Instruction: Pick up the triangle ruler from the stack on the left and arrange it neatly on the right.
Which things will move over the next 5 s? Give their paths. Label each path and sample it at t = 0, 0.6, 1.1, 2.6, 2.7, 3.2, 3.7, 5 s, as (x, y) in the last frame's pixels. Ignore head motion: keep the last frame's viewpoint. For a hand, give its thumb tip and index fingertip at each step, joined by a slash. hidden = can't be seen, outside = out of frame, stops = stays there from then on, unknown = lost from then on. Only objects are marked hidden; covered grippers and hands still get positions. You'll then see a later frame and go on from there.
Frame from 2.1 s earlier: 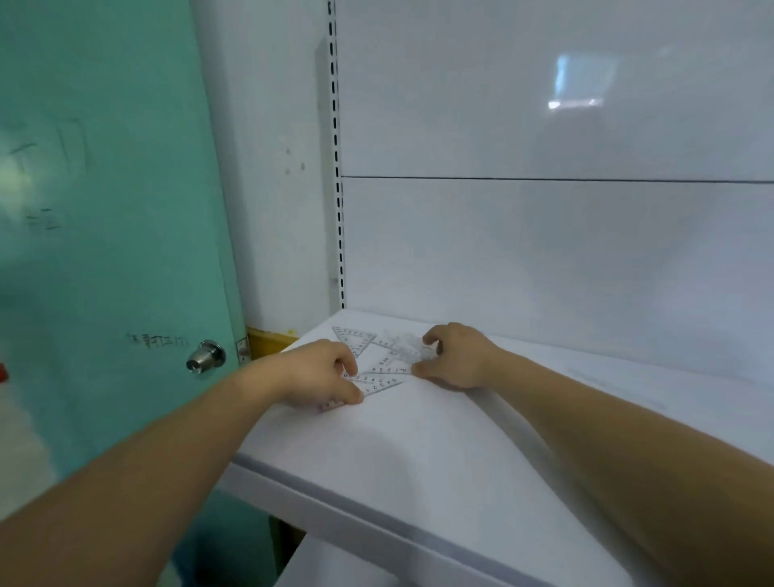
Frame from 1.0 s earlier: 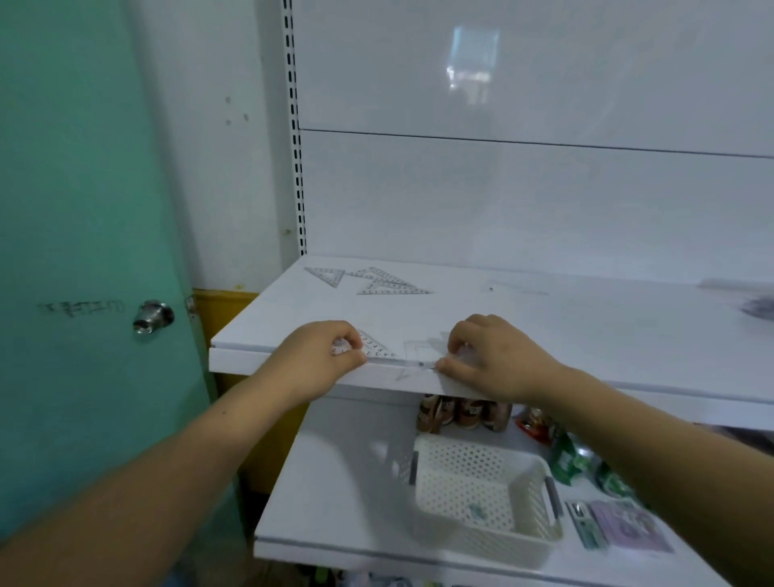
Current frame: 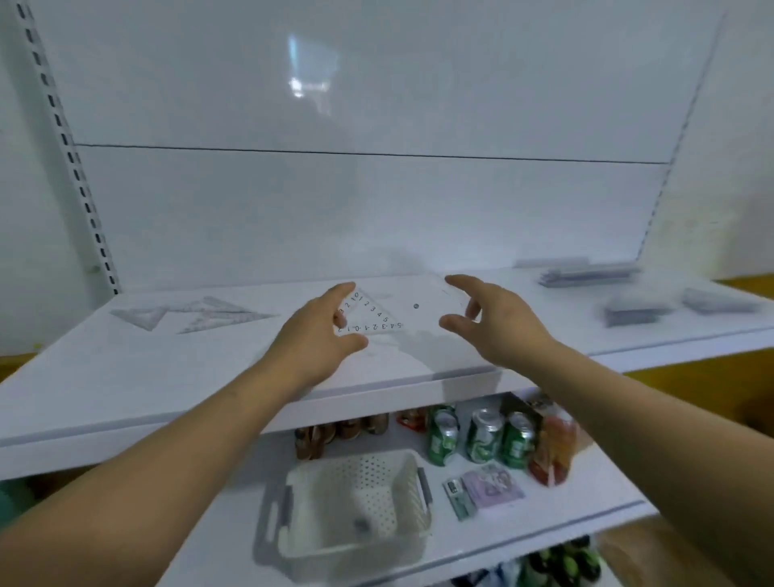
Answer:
clear isosceles triangle ruler with black numbers: (363, 316) (629, 301) (624, 300) hidden hidden hidden hidden hidden
faint transparent triangle ruler: (435, 303) (731, 301) (706, 296) hidden hidden hidden hidden hidden
long clear triangle ruler with black numbers: (220, 320) (220, 320) (220, 320) (220, 320) (220, 320) (240, 318) (255, 355) (270, 350)
faint transparent triangle ruler: (357, 296) (357, 296) (357, 296) (357, 296) (357, 296) (302, 303) (324, 336) (382, 332)
left hand: (367, 332)/(353, 276) (641, 316)/(608, 283) (631, 304)/(601, 284) (306, 371)/(266, 362) (284, 365)/(243, 358) (251, 326)/(222, 318) (232, 353)/(232, 355) (245, 343)/(240, 301)
right hand: (440, 311)/(446, 270) (750, 311)/(749, 284) (720, 294)/(716, 279) (376, 336)/(372, 318) (363, 328)/(362, 306) (321, 302)/(314, 298) (335, 328)/(337, 330) (396, 343)/(407, 298)

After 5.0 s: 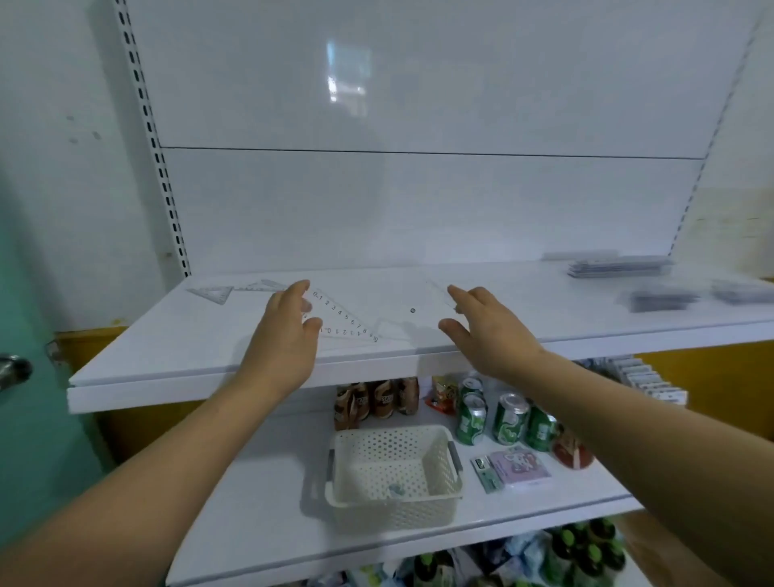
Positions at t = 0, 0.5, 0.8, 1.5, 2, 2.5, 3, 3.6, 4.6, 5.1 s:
long clear triangle ruler with black numbers: (331, 318) (590, 293) (747, 292) (737, 256) (765, 280) outside hidden hidden hidden hidden
faint transparent triangle ruler: (426, 307) (660, 294) outside (749, 284) hidden hidden hidden hidden hidden hidden
clear isosceles triangle ruler with black numbers: (214, 294) (214, 294) (214, 294) (214, 294) (214, 294) (214, 294) (214, 294) (214, 294) (227, 301) (222, 344)
long clear triangle ruler with black numbers: (262, 286) (262, 286) (262, 286) (262, 286) (262, 286) (262, 286) (262, 286) (262, 286) (262, 305) (268, 331)
stack of long clear triangle rulers: (743, 292) (743, 292) (743, 292) (743, 292) (743, 292) (763, 294) hidden hidden hidden hidden
left hand: (315, 309)/(309, 275) (577, 298)/(552, 257) (740, 300)/(707, 253) (727, 257)/(701, 233) (752, 277)/(726, 266) (765, 291)/(728, 275) (674, 300)/(631, 277) (401, 353)/(361, 333) (212, 296)/(218, 298) (206, 333)/(202, 324)
right hand: (440, 315)/(449, 278) (681, 310)/(682, 272) outside (772, 284)/(760, 269) outside outside (686, 273)/(654, 252) (411, 317)/(395, 297) (279, 293)/(279, 297) (276, 324)/(277, 327)

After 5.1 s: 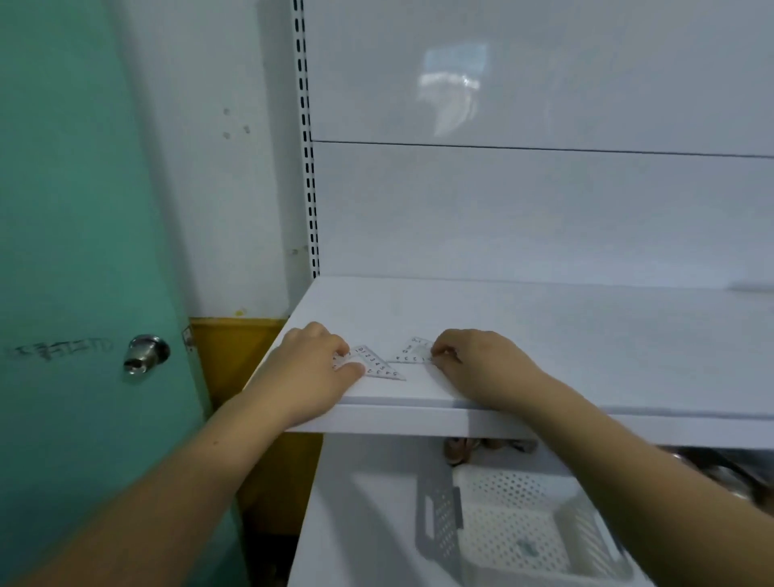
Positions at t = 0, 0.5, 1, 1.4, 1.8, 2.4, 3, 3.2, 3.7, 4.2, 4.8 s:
clear isosceles triangle ruler with black numbers: (370, 363) (357, 386) (397, 338) (678, 340) outside outside outside outside stops
long clear triangle ruler with black numbers: (415, 352) (432, 398) (486, 359) outside outside outside outside outside outside outside outside
left hand: (366, 353)/(353, 339) (357, 394)/(350, 385) (399, 348)/(385, 333) (696, 360)/(666, 290) outside outside outside outside outside outside outside
right hand: (438, 349)/(432, 350) (449, 416)/(456, 400) (499, 375)/(512, 317) outside outside outside outside outside outside outside outside

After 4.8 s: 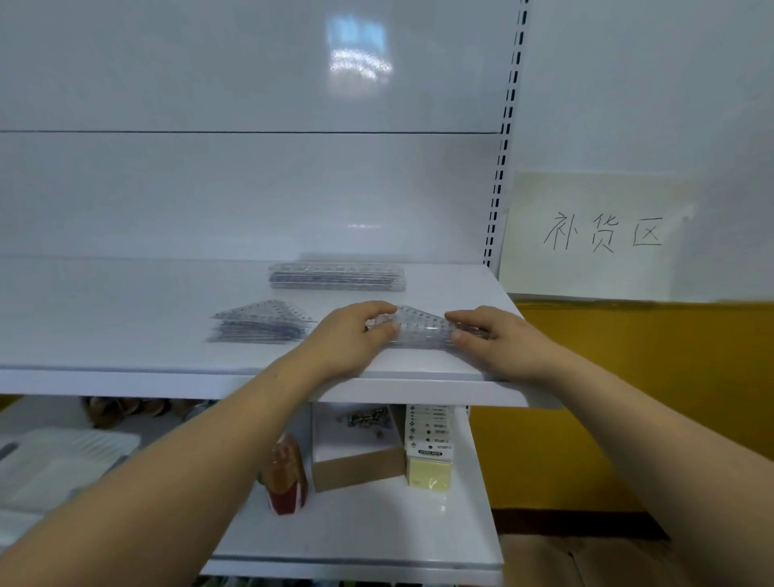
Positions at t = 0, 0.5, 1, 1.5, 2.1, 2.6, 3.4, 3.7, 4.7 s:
stack of long clear triangle rulers: (418, 328) (439, 331) (437, 332) (433, 329) (419, 330) (417, 332) (418, 331) (413, 328) (422, 329)
left hand: (402, 321)/(397, 298) (435, 349)/(429, 320) (438, 348)/(434, 317) (422, 341)/(402, 272) (400, 334)/(386, 306) (397, 335)/(390, 308) (407, 331)/(392, 299) (404, 330)/(390, 302) (425, 344)/(412, 300)
right hand: (448, 329)/(445, 307) (464, 346)/(466, 339) (468, 328)/(457, 328) (461, 334)/(462, 316) (448, 340)/(445, 308) (447, 333)/(442, 308) (443, 325)/(442, 305) (424, 313)/(412, 309) (444, 344)/(437, 312)

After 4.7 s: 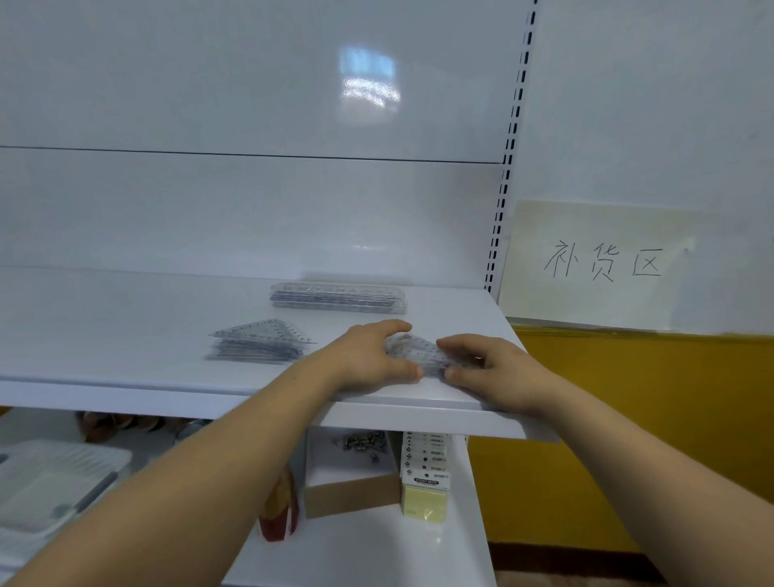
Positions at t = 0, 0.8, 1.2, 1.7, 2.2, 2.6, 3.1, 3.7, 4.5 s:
left hand: (423, 369)/(412, 324) (420, 361)/(409, 321) (417, 369)/(418, 316) (425, 372)/(420, 328) (420, 372)/(419, 324) (408, 363)/(400, 312) (396, 360)/(388, 324) (385, 362)/(381, 326) (378, 335)/(370, 303)
right hand: (442, 370)/(436, 338) (451, 359)/(441, 344) (454, 359)/(438, 343) (457, 359)/(450, 340) (458, 357)/(450, 334) (460, 367)/(455, 341) (466, 356)/(460, 341) (466, 365)/(460, 339) (457, 330)/(456, 315)

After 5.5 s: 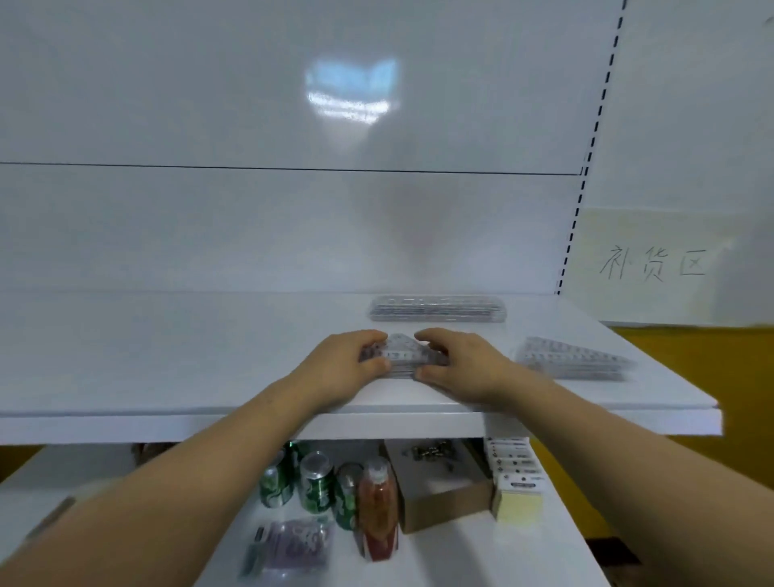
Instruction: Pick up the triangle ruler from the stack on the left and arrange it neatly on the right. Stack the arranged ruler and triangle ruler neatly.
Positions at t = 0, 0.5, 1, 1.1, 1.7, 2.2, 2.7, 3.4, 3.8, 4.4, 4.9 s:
left hand: (391, 357)/(385, 329) (388, 366)/(382, 332) (386, 375)/(384, 332) (387, 373)/(383, 329) (367, 359)/(366, 345) (361, 374)/(363, 343) (361, 366)/(363, 348) (366, 368)/(363, 371) (367, 356)/(366, 368) (377, 378)/(367, 355) (404, 328)/(392, 306)
right hand: (411, 368)/(415, 331) (416, 362)/(420, 335) (414, 378)/(410, 338) (412, 376)/(413, 336) (423, 355)/(421, 338) (417, 376)/(413, 337) (401, 374)/(395, 333) (427, 371)/(423, 338) (429, 355)/(425, 338) (421, 370)/(421, 332) (448, 302)/(449, 279)

